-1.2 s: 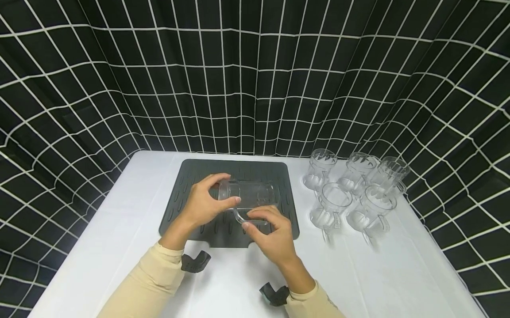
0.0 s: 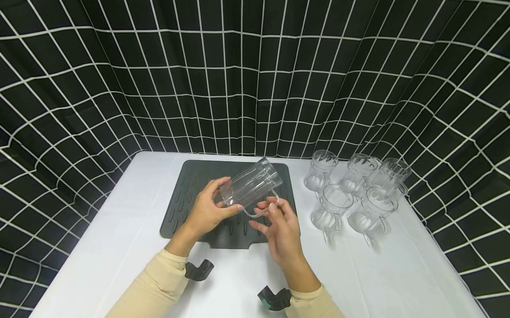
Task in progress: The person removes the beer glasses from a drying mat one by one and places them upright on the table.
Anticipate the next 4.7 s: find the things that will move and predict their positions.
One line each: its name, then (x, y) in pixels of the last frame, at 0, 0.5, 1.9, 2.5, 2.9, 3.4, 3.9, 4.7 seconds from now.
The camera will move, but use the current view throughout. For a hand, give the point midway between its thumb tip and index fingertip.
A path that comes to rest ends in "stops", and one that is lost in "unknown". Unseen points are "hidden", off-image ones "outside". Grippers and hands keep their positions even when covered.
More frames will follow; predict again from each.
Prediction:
clear glass beer mug: (251, 185) (250, 188) (261, 191) (274, 189) (285, 188) (301, 186) (321, 180) (391, 175)
left hand: (241, 192) (244, 199) (238, 202) (202, 206) (180, 209) (177, 216) (175, 219) (177, 223)
right hand: (273, 203) (268, 206) (263, 220) (278, 221) (289, 221) (307, 220) (330, 216) (408, 206)

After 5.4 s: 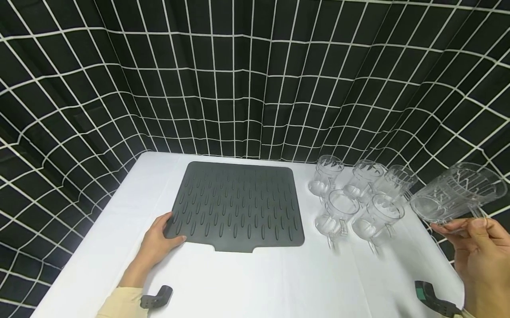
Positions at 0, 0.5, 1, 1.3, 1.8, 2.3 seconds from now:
clear glass beer mug: (455, 194) (444, 212) (424, 222) (420, 224) stops
right hand: (471, 224) (463, 237) (446, 245) (441, 245) stops

